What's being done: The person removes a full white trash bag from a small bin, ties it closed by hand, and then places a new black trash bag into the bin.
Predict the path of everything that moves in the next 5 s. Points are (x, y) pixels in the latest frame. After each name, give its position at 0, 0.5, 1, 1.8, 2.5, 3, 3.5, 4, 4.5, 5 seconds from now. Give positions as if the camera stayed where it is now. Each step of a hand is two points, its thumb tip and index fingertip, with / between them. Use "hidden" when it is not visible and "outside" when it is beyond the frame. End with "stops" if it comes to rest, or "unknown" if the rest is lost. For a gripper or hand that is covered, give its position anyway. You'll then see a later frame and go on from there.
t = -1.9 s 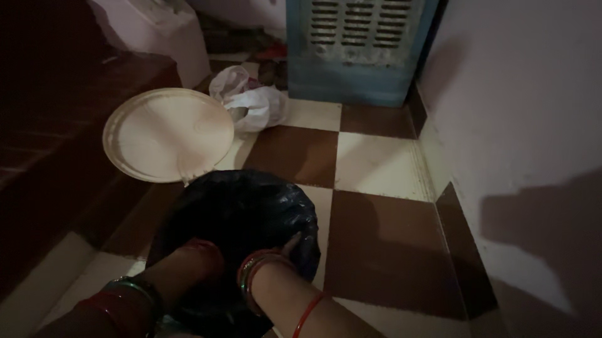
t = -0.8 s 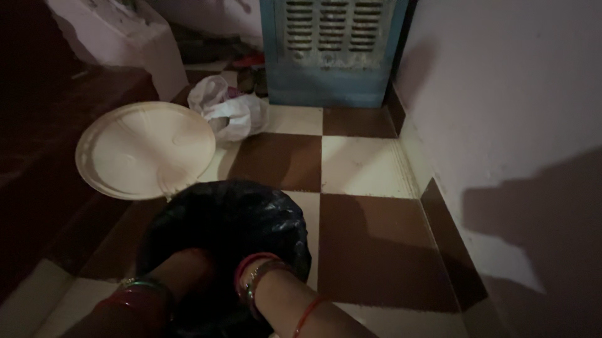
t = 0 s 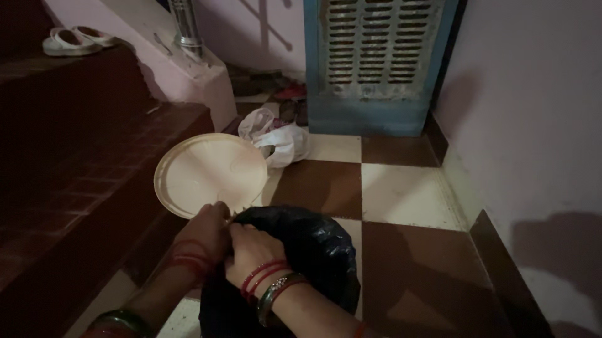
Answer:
black trash bag: (287, 258) (285, 266) (280, 269) (276, 281) (211, 279) (206, 264) (202, 269) (232, 259) (234, 257) (234, 264)
cream pedal bin with hinged lid: (278, 268) (278, 268) (277, 285) (293, 283) (223, 284) (207, 281) (196, 291) (223, 273) (227, 267) (225, 272)
left hand: (230, 222)/(227, 218) (219, 230)/(218, 228) (218, 221)/(210, 221) (283, 226)/(286, 207) (260, 228)/(267, 213) (229, 279)/(230, 263) (207, 284)/(208, 282) (171, 261)/(164, 251) (146, 277)/(170, 287) (172, 310)/(176, 311)
right hand: (229, 261)/(234, 237) (213, 281)/(221, 229) (237, 281)/(244, 260) (307, 245)/(310, 216) (277, 257)/(290, 231) (242, 283)/(235, 245) (219, 281)/(221, 274) (192, 296)/(216, 307) (196, 324)/(214, 325) outside/(207, 335)

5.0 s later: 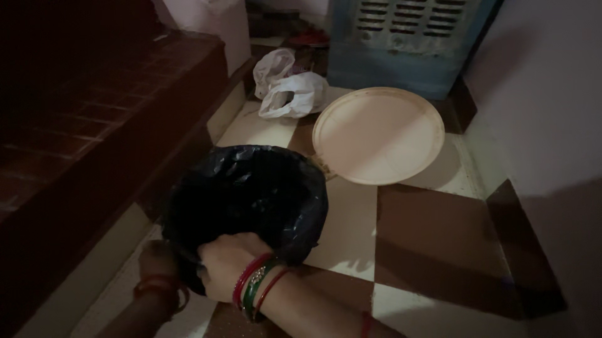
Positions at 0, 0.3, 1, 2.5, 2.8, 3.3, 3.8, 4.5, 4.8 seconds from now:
black trash bag: (245, 208) (249, 208) (235, 210) (244, 214) (242, 211) (249, 209) (246, 214) (238, 228) (236, 220)
cream pedal bin with hinged lid: (246, 212) (250, 211) (239, 212) (246, 217) (244, 214) (249, 213) (248, 219) (240, 228) (239, 225)
left hand: (179, 247)/(183, 248) (193, 251)/(191, 254) (188, 265)/(192, 269) (174, 210)/(173, 220) (166, 200)/(165, 209) (182, 193)/(183, 187) (176, 191)/(179, 186) (252, 183)/(250, 173) (304, 212)/(301, 207)
right hand: (200, 279)/(217, 273) (205, 281)/(221, 273) (215, 292)/(227, 280) (191, 248)/(218, 249) (200, 242)/(221, 247) (208, 241)/(224, 242) (210, 248)/(224, 245) (279, 202)/(268, 184) (317, 212)/(333, 198)

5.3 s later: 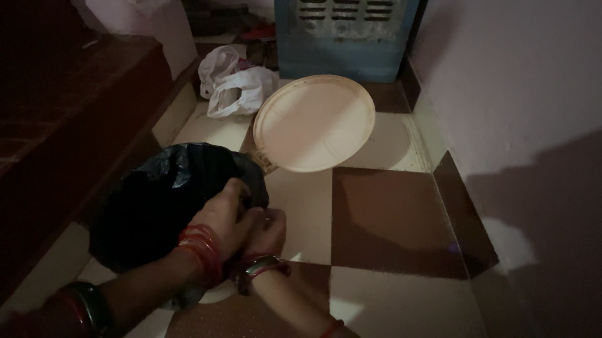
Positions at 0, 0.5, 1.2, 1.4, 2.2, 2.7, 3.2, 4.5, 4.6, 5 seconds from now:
black trash bag: (179, 216) (180, 212) (185, 202) (183, 203) (191, 200) (181, 209) (185, 210) (212, 224) (208, 225) (202, 223)
cream pedal bin with hinged lid: (182, 221) (183, 216) (187, 207) (185, 208) (193, 205) (183, 216) (187, 216) (212, 230) (208, 230) (202, 229)
left hand: (258, 213)/(245, 193) (257, 219)/(245, 199) (257, 203)/(244, 184) (251, 220)/(239, 209) (215, 249)/(224, 234) (268, 213)/(263, 206) (226, 254)/(227, 246) (199, 253)/(201, 248) (200, 252)/(202, 247) (215, 234)/(219, 227)
right hand: (258, 207)/(259, 212) (269, 228)/(276, 227) (248, 226)/(246, 230) (251, 230)/(257, 233) (252, 219)/(251, 211) (270, 212)/(277, 203) (228, 215)/(232, 208) (230, 264)/(229, 248) (229, 266)/(232, 257) (223, 260)/(227, 254)

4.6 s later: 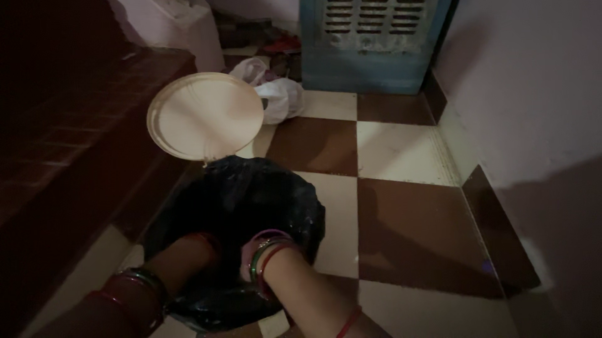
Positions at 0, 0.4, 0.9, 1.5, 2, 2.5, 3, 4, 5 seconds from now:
black trash bag: (233, 235) (228, 232) (230, 234) (242, 233) (241, 236) (243, 232) (245, 229) (254, 227) (260, 228)
cream pedal bin with hinged lid: (233, 239) (228, 239) (230, 237) (241, 237) (240, 240) (242, 236) (245, 233) (254, 231) (260, 230)
left hand: (225, 261)/(225, 256) (239, 244)/(243, 236) (220, 193)/(225, 184) (192, 177)/(193, 179) (188, 176)/(199, 187) (167, 212)/(180, 220) (178, 226)/(184, 226) (185, 247)/(189, 247) (195, 250)/(198, 259)
right hand: (254, 278)/(256, 267) (249, 271)/(253, 265) (232, 244)/(234, 220) (186, 249)/(191, 202) (190, 250)/(189, 214) (149, 263)/(177, 249) (165, 278)/(182, 254) (201, 293)/(226, 298) (187, 284)/(201, 290)

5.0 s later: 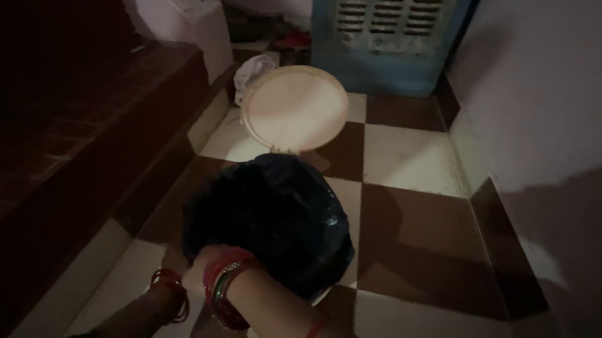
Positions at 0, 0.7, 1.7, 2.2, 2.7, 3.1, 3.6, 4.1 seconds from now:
black trash bag: (268, 228) (259, 233) (268, 224) (259, 222) (256, 222) (258, 219) (256, 217) (274, 220)
cream pedal bin with hinged lid: (268, 231) (260, 236) (268, 232) (260, 228) (257, 229) (260, 225) (258, 223) (279, 226)
left hand: (201, 248)/(204, 256) (169, 247)/(170, 253) (200, 259)/(192, 267) (196, 279)/(214, 273) (203, 276)/(213, 275) (208, 279)/(227, 275) (207, 268)/(209, 265) (216, 254)/(213, 254)
right hand: (193, 283)/(206, 290) (182, 288)/(196, 288) (234, 296)/(250, 292) (203, 278)/(220, 283) (221, 295)/(236, 269) (208, 269)/(228, 266) (228, 290)/(249, 268) (231, 295)/(248, 278)

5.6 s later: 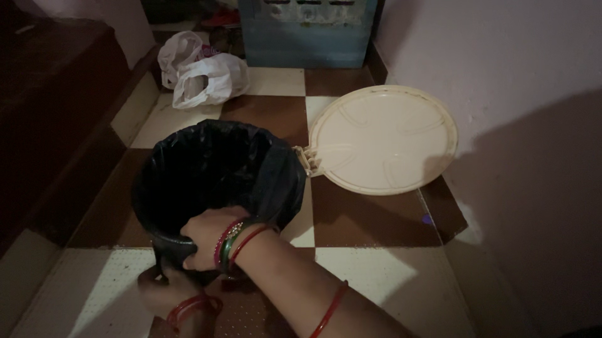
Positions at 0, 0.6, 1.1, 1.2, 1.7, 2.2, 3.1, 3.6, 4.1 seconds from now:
black trash bag: (216, 188) (213, 189) (215, 189) (211, 189) (212, 190) (195, 191) (190, 188) stops
cream pedal bin with hinged lid: (219, 192) (216, 192) (217, 193) (213, 193) (214, 193) (197, 196) (191, 192) stops
left hand: (165, 259)/(165, 266) (177, 276)/(197, 270) (193, 273)/(209, 269) (188, 276)/(203, 268) (222, 265)/(223, 256) (174, 271)/(170, 268) (172, 263)/(180, 251) (146, 256)/(168, 250) (163, 266)/(181, 259)
right hand: (187, 267)/(192, 245) (185, 258)/(187, 240) (184, 272)/(185, 235) (185, 273)/(185, 235) (184, 268)/(187, 229) (176, 263)/(187, 233) (186, 251)/(190, 237) (187, 252)/(187, 234) (189, 254)/(182, 233)

